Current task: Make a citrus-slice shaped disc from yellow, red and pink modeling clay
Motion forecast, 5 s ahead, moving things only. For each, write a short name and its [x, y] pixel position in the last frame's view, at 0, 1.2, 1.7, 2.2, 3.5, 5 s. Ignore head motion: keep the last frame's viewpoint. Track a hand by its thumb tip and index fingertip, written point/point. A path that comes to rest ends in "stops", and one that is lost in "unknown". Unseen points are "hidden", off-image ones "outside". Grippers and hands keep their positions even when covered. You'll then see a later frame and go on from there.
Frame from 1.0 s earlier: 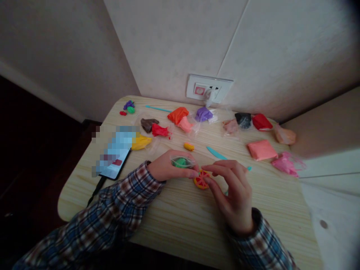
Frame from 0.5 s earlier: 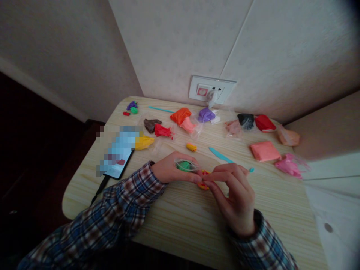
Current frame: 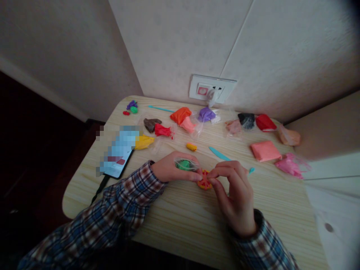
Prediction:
right hand: [210, 177]/[209, 179] [220, 173]/[223, 175] [213, 162]/[210, 159] [207, 158]/[206, 158] [224, 158]/[223, 152] [224, 158]/[213, 146]

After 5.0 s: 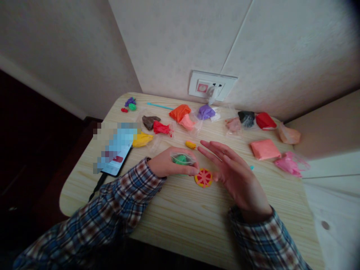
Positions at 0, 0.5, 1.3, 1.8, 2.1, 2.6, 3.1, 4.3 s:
right hand: [223, 156]/[212, 144] [223, 166]/[219, 163] [224, 174]/[219, 171] [218, 175]/[215, 171] [214, 177]/[211, 173] [213, 178]/[208, 170] [227, 190]/[213, 175] [230, 176]/[227, 175]

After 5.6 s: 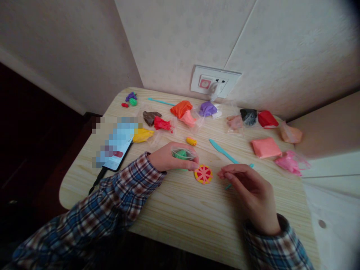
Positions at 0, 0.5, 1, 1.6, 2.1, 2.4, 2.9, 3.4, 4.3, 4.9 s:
right hand: [226, 175]/[223, 171] [223, 179]/[210, 172] [218, 181]/[204, 172] [218, 182]/[204, 173] [217, 182]/[205, 175] [224, 182]/[212, 175] [219, 182]/[208, 179] [205, 180]/[199, 177] [214, 179]/[205, 174] [210, 180]/[201, 178]

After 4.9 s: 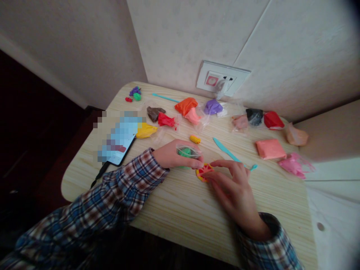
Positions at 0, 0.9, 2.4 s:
right hand: [212, 179]/[204, 176] [209, 169]/[205, 168] [222, 163]/[220, 167]

